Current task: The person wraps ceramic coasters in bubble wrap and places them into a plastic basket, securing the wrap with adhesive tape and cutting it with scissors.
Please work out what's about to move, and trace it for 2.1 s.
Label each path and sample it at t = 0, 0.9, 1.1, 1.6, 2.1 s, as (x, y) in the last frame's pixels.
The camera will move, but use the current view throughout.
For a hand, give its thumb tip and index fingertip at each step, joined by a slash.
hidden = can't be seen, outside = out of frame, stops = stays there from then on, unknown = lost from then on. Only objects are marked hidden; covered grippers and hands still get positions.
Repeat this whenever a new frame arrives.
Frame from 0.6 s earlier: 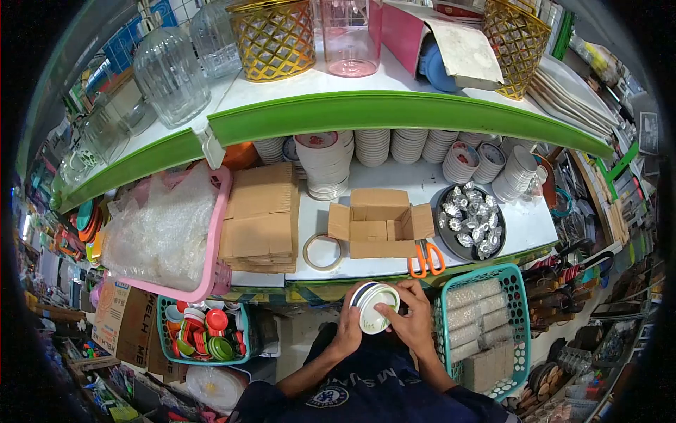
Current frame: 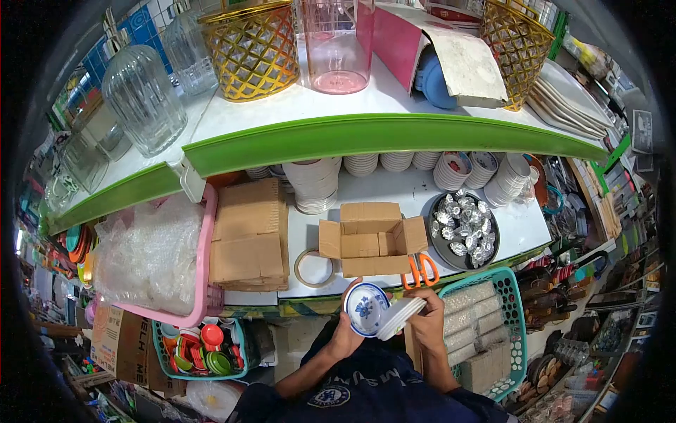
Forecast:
stack of blue-rimmed patterned ceramic coasters: (365, 310) (363, 291) (370, 297) (360, 298) (353, 296)
stack of white ceramic coasters: (400, 317) (419, 292) (397, 298) (379, 297) (385, 301)
left hand: (336, 314)/(358, 278) (342, 288)/(363, 258) (367, 304)/(375, 270) (353, 289)/(375, 276) (332, 282)/(363, 274)
right hand: (396, 312)/(404, 297) (417, 281)/(427, 272) (398, 290)/(411, 278) (381, 290)/(395, 280) (383, 291)/(399, 278)

